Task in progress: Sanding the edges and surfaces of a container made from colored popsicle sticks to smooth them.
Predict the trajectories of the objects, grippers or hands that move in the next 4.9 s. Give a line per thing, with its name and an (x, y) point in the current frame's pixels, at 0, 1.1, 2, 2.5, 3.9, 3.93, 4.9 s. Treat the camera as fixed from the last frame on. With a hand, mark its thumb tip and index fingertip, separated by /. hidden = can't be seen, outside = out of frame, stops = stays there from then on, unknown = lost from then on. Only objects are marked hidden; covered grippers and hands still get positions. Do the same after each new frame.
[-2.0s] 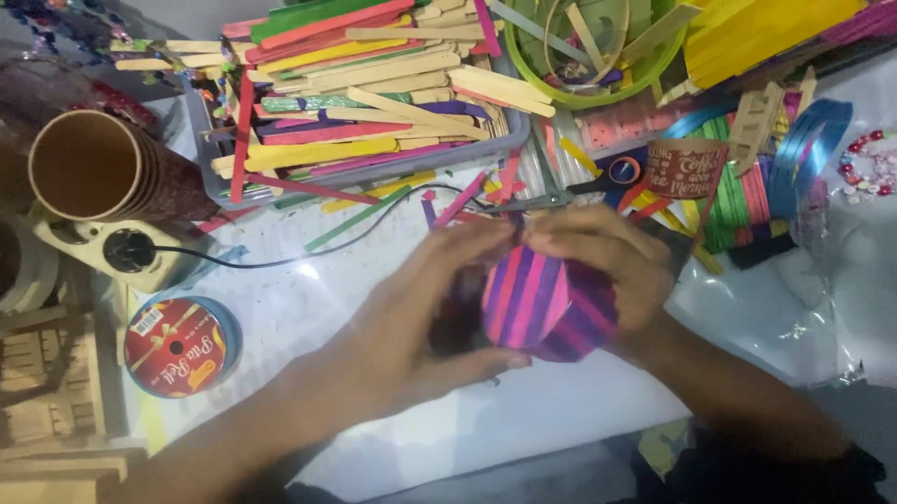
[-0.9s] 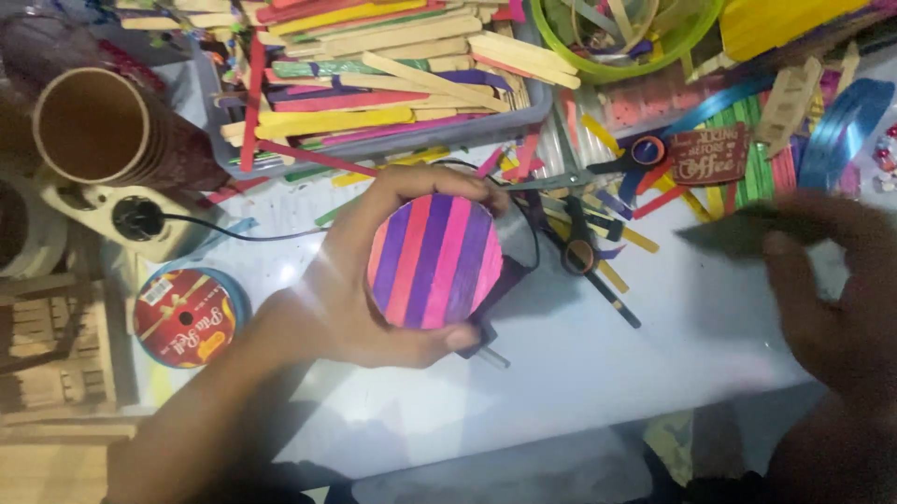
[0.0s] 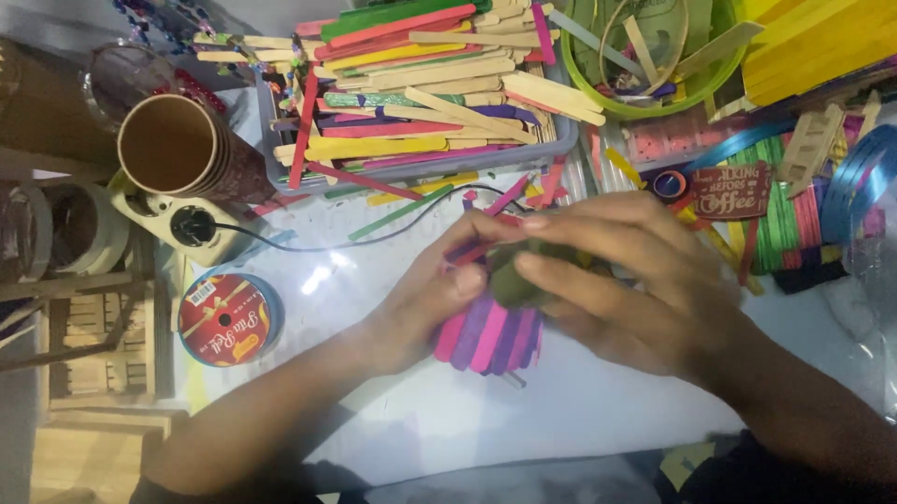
pink and purple popsicle stick container: (486, 319) (480, 302) (485, 279) (469, 267) (475, 275) (475, 272) (467, 269)
green and black sandpaper piece: (533, 273) (523, 272) (545, 210) (520, 248) (534, 219) (526, 215) (505, 221)
left hand: (480, 277)/(522, 255) (484, 272)/(517, 250) (458, 299)/(501, 208) (495, 292)/(498, 211) (455, 311)/(489, 209) (458, 302)/(487, 206) (482, 267)/(455, 218)
right hand: (526, 308)/(527, 259) (508, 285)/(518, 271) (552, 235)/(545, 215) (506, 281)/(509, 260) (535, 250)/(542, 237) (528, 253)/(535, 234) (518, 236)/(511, 251)

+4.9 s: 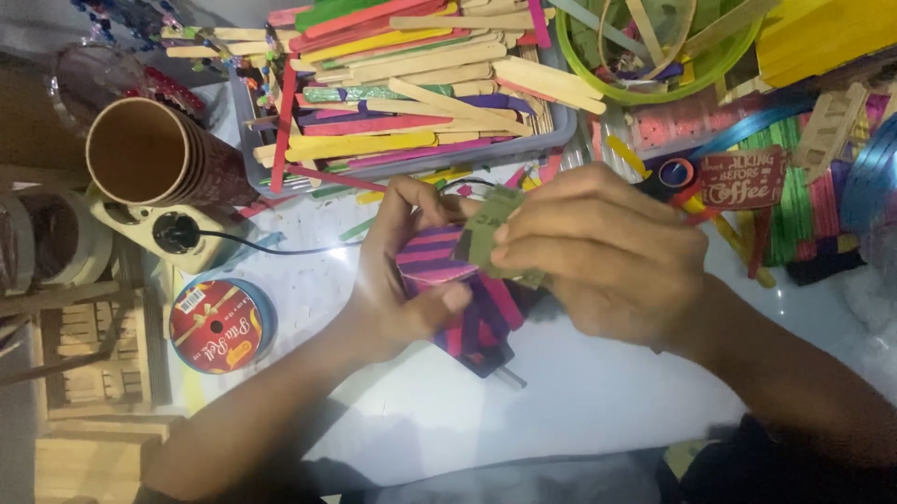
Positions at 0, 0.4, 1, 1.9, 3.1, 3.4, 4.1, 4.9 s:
pink and purple popsicle stick container: (455, 287) (449, 280) (455, 294) (460, 297) (433, 268) (465, 246) (490, 256) (443, 211)
green and black sandpaper piece: (493, 238) (522, 223) (491, 251) (476, 249) (588, 170) (511, 182) (569, 229) (528, 183)
left hand: (471, 286)/(443, 230) (456, 287)/(426, 226) (472, 302)/(439, 243) (444, 232)/(475, 219) (350, 244)/(447, 208) (396, 266)/(456, 187) (503, 300)/(461, 198) (491, 247)/(481, 191)
right hand: (511, 248)/(503, 264) (539, 242)/(540, 249) (517, 288)/(498, 281) (485, 291)/(485, 278) (588, 170)/(565, 143) (553, 230)/(523, 208) (536, 299)/(504, 196) (474, 320)/(520, 207)

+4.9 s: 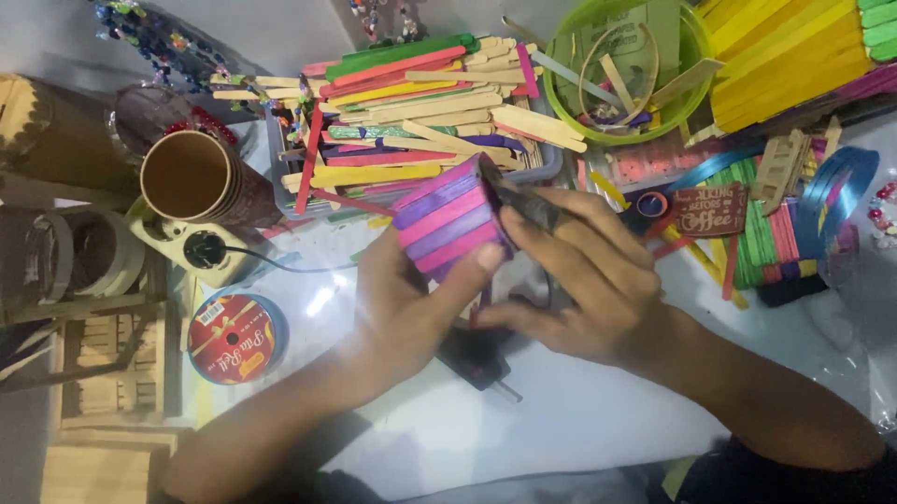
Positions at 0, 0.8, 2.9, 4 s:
pink and purple popsicle stick container: (451, 224) (454, 263) (443, 266) (414, 262)
green and black sandpaper piece: (521, 203) (509, 263) (500, 289) (540, 219)
left hand: (491, 252)/(483, 210) (487, 288)/(494, 298) (445, 277)/(453, 292) (345, 259)/(391, 261)
right hand: (476, 320)/(515, 222) (510, 280)/(513, 274) (497, 315)/(509, 305) (566, 270)/(559, 231)

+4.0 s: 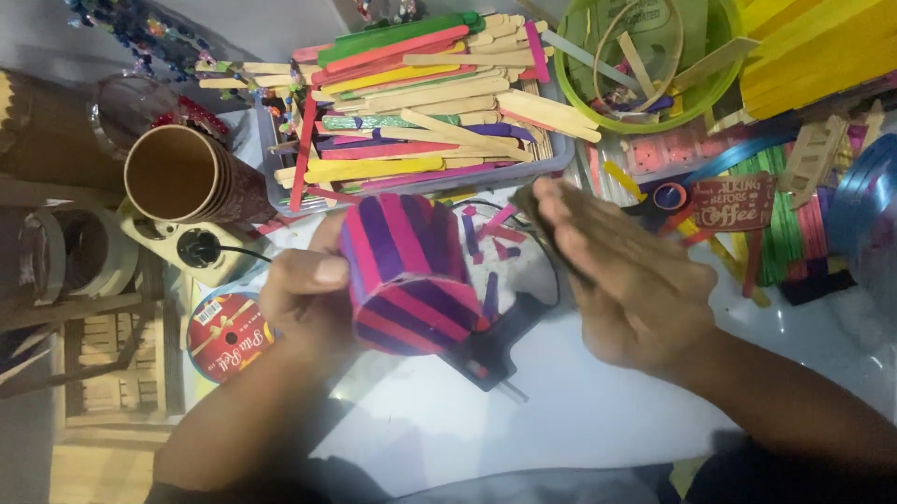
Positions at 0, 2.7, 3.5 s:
pink and purple popsicle stick container: (406, 273) (459, 242) (548, 280)
green and black sandpaper piece: (544, 224) (592, 147) (604, 279)
left hand: (332, 270)/(381, 273) (448, 300)/(466, 261) (532, 341)/(535, 326)
right hand: (572, 279)/(566, 239) (611, 158)/(612, 146) (593, 311)/(553, 236)

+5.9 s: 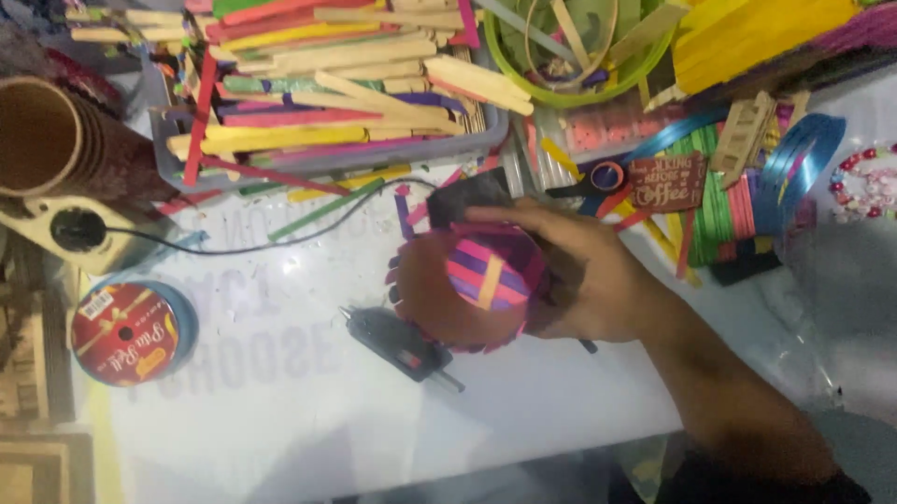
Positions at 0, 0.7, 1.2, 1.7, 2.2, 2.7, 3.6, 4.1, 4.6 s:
pink and purple popsicle stick container: (467, 287) (368, 214) (439, 237) (417, 211) (397, 198) (302, 184) (465, 244) (447, 209) (416, 169)
craft knife with wooden handle: hidden (534, 208) (534, 208) (543, 233) (552, 244) (528, 219) (608, 170) (641, 160) (619, 221)
right hand: (502, 336)/(476, 218) (541, 251)/(537, 224) (458, 314)/(422, 303) (561, 258)/(550, 235) (576, 287)/(576, 237) (593, 240)/(572, 207) (482, 321)/(511, 173) (587, 241)/(546, 167) (603, 242)/(593, 203)

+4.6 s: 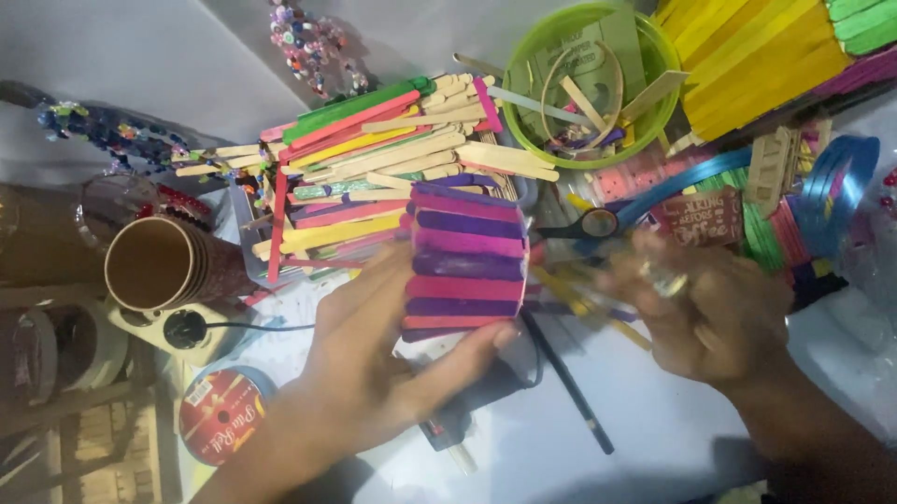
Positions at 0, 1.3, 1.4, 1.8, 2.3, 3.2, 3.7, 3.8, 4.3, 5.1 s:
pink and purple popsicle stick container: (467, 262) (484, 286) (486, 286) (486, 293) (487, 302) (486, 308) (487, 306) (489, 309) (472, 307) (490, 325)
craft knife with wooden handle: (656, 273) (609, 324) (611, 326) (610, 332) (607, 338) (608, 347) (605, 348) (608, 352) (610, 365) (601, 378)
left hand: (508, 335)/(490, 287) (547, 357)/(524, 308) (545, 357)/(525, 312) (548, 371)/(527, 324) (552, 369)/(525, 332) (555, 382)/(525, 336) (547, 379)/(517, 349) (549, 384)/(522, 351) (525, 396)/(498, 362) (545, 417)/(534, 376)
right hand: (644, 291)/(629, 253) (607, 326)/(581, 345) (613, 334)/(587, 343) (616, 328)/(579, 351) (618, 340)/(575, 358) (598, 356)/(577, 361) (596, 357)/(569, 361) (604, 351)/(573, 363) (631, 362)/(595, 376) (615, 368)/(578, 380)

